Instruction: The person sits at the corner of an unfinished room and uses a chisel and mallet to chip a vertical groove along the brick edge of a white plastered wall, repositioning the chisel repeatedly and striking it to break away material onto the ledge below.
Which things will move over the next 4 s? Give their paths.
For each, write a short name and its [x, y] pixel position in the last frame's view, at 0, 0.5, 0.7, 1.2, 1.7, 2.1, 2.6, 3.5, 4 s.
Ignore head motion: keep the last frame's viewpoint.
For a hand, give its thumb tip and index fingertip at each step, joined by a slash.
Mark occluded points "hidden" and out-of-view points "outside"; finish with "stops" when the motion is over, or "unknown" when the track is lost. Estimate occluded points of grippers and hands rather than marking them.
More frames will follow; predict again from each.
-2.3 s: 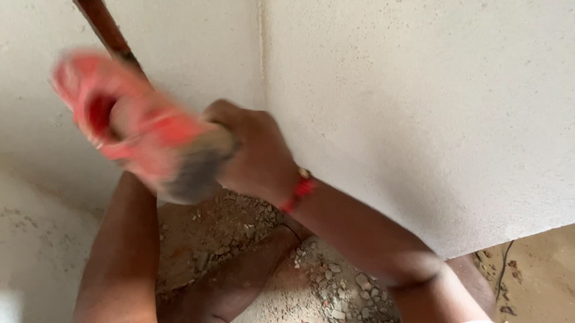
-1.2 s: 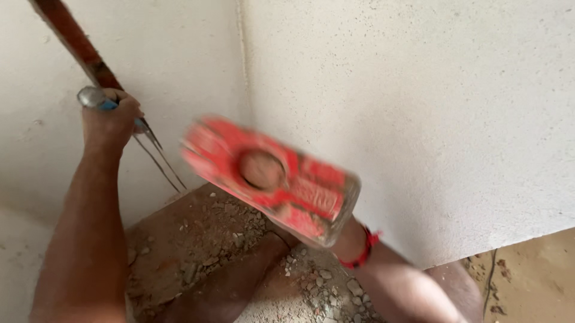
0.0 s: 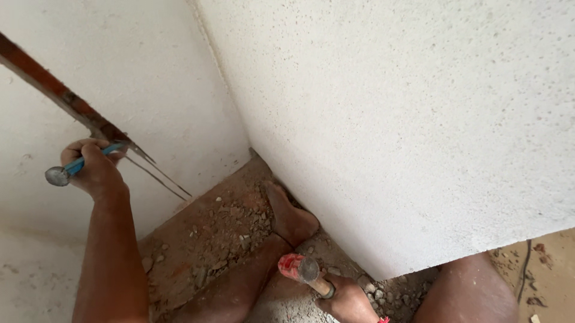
red-headed mallet with wooden handle: [307, 275] [297, 282] [298, 286] [298, 288] [296, 294] [295, 291] [272, 201] [96, 70] [150, 58]
blue steel chisel: [85, 161] [81, 148] [96, 139] [95, 139] [81, 138] [90, 145] [107, 134] [95, 127] [94, 131]
left hand: [89, 140]/[85, 137] [98, 138]/[100, 131] [110, 137]/[116, 136] [124, 136]/[127, 140] [101, 140]/[108, 137] [107, 140]/[117, 139] [115, 122]/[121, 134] [111, 121]/[116, 132] [113, 128]/[118, 131]
right hand: [319, 305]/[320, 287] [312, 315]/[312, 294] [312, 316]/[314, 297] [312, 316]/[314, 297] [313, 322]/[312, 303] [312, 319]/[312, 300] [260, 235]/[267, 212] [76, 113]/[91, 110] [102, 109]/[128, 103]

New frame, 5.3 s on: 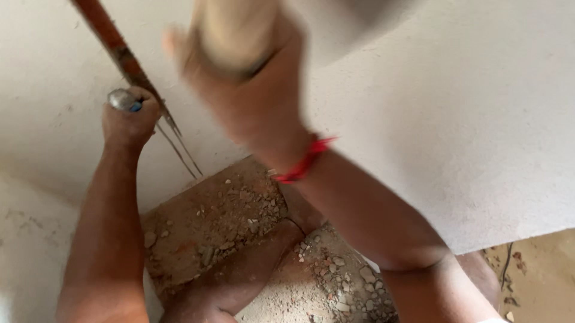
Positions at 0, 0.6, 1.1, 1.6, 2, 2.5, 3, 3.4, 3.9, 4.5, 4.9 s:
red-headed mallet with wooden handle: [238, 31] [217, 37] [249, 165] [321, 249] [329, 257] stops
blue steel chisel: [132, 104] [130, 106] [136, 156] [140, 131] [132, 146] [151, 124] [114, 111] [114, 94] [108, 107] [147, 119] [145, 124]
left hand: [153, 100]/[154, 103] [154, 101]/[154, 101] [158, 138]/[164, 140] [150, 112]/[158, 116] [149, 127]/[159, 128] [168, 111]/[173, 112] [148, 98]/[150, 100] [141, 84]/[138, 75] [135, 100]/[133, 95] [165, 125]/[167, 123] [166, 127]/[167, 126]
right hand: [171, 61]/[194, 57] [164, 75]/[181, 71] [246, 197]/[257, 167] [312, 279]/[319, 280] [316, 279]/[323, 281] [317, 275]/[323, 268] [317, 276]/[319, 268] [315, 275]/[321, 278] [316, 276]/[324, 281] [314, 271]/[325, 280] [313, 272]/[319, 277]

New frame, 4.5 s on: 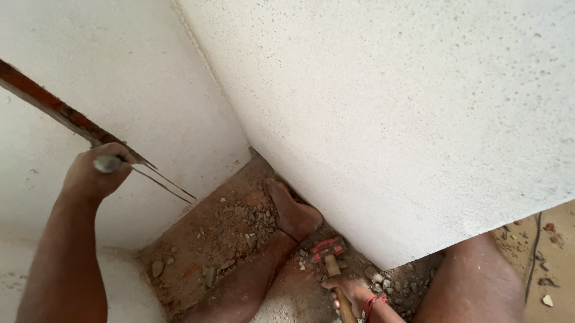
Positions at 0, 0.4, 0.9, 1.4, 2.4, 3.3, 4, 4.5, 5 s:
red-headed mallet with wooden handle: [331, 262] [329, 260] [290, 225] [166, 180] [245, 102] [165, 148] [171, 108] [204, 175] [323, 240]
blue steel chisel: [113, 163] [110, 169] [123, 164] [129, 158] [132, 153] [119, 155] [104, 156] [72, 176] [83, 184]
left hand: [133, 165]/[135, 162] [132, 168]/[134, 166] [137, 159]/[138, 163] [143, 158]/[141, 148] [134, 157]/[138, 159] [139, 149]/[132, 142] [132, 152]/[133, 151] [108, 143]/[111, 151] [106, 161]/[109, 163]
right hand: [314, 279]/[326, 287] [312, 280]/[321, 284] [283, 248]/[287, 221] [156, 196]/[139, 182] [178, 161]/[189, 148] [177, 182]/[180, 170] [171, 165]/[187, 160] [209, 197]/[218, 183] [317, 268]/[323, 263]

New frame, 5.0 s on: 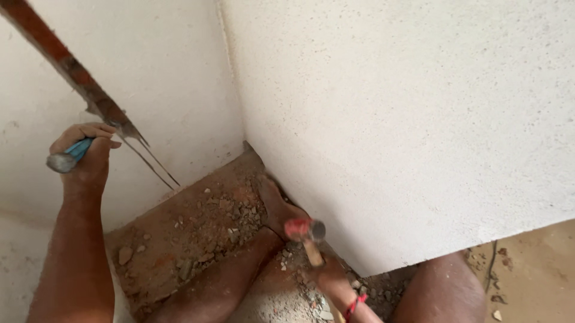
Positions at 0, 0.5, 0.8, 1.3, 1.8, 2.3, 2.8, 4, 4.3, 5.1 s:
red-headed mallet with wooden handle: [309, 242] [303, 259] [306, 256] [306, 255] [305, 255] [282, 212] [235, 7] [174, 41] [130, 92] [156, 108]
blue steel chisel: [78, 151] [65, 147] [52, 108] [82, 102] [77, 102] [90, 89] [98, 83] [105, 98] [91, 81] [98, 80]
left hand: [107, 130]/[110, 132] [101, 129]/[103, 129] [80, 92]/[68, 85] [102, 95]/[94, 96] [100, 98]/[85, 103] [114, 87]/[93, 101] [121, 87]/[99, 106] [131, 96]/[107, 98] [125, 95]/[100, 100] [122, 99]/[97, 85]
right hand: [301, 269]/[306, 265] [300, 287]/[304, 273] [301, 285]/[305, 271] [299, 285]/[306, 271] [301, 285]/[304, 268] [278, 243]/[286, 217] [186, 91]/[208, 93] [157, 99]/[168, 77] [170, 133]/[172, 119] [179, 147]/[186, 132]

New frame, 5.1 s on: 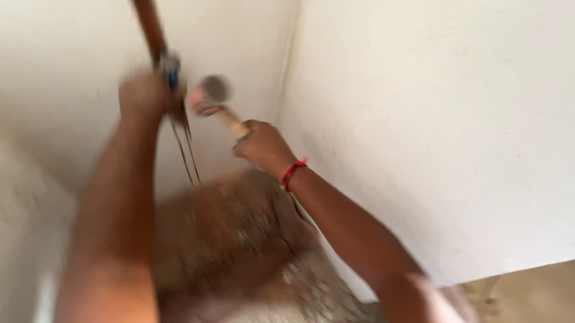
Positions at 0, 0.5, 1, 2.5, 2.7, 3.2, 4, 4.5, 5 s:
red-headed mallet with wooden handle: [220, 109] [309, 269] [310, 271] [317, 277] [316, 279] [316, 280] [317, 279] [309, 257] [275, 125]
blue steel chisel: [172, 74] [140, 124] [155, 112] [188, 173] [180, 161] [177, 150] [167, 111] [186, 105] [203, 110]
left hand: [187, 94]/[169, 78] [162, 107]/[153, 109] [176, 103]/[165, 108] [205, 157]/[193, 159] [196, 148]/[186, 150] [197, 148]/[196, 138] [176, 123]/[166, 116] [192, 125]/[191, 106] [194, 122]/[193, 112]
right hand: [232, 147]/[238, 134] [305, 299]/[311, 284] [300, 294]/[310, 299] [303, 293]/[299, 297] [301, 294]/[303, 299] [300, 294]/[305, 298] [300, 294]/[307, 298] [301, 281]/[305, 271] [254, 147]/[258, 146]

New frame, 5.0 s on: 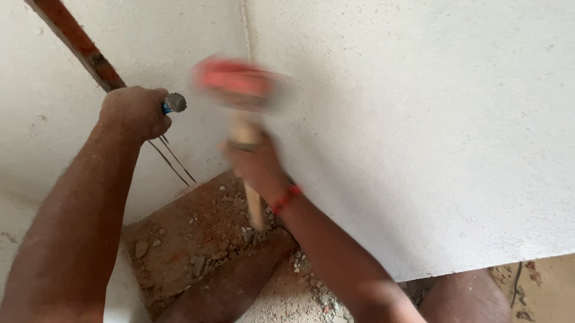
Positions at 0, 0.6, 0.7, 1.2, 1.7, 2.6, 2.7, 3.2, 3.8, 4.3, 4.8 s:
red-headed mallet with wooden handle: [241, 109] [212, 107] [219, 111] [305, 230] [310, 243] [307, 250] [306, 250] [279, 239] [115, 186] [121, 188] [269, 244]
blue steel chisel: [169, 106] [169, 107] [173, 112] [112, 121] [101, 116] [124, 145] [123, 144] [117, 144] [114, 139] [125, 141] [140, 155]
left hand: [161, 121]/[159, 110] [166, 122]/[161, 111] [165, 121]/[163, 114] [122, 132]/[117, 122] [126, 117]/[116, 113] [138, 137]/[133, 134] [137, 136]/[130, 133] [134, 130]/[130, 126] [128, 134]/[127, 122] [145, 137]/[138, 129] [160, 144]/[155, 141]
right hand: [221, 139]/[227, 136] [211, 141]/[219, 140] [219, 155]/[225, 144] [296, 257]/[303, 235] [304, 269]/[308, 253] [306, 283]/[306, 263] [305, 281]/[307, 263] [277, 267]/[282, 241] [165, 201]/[163, 180] [162, 207]/[164, 186] [275, 263]/[283, 246]

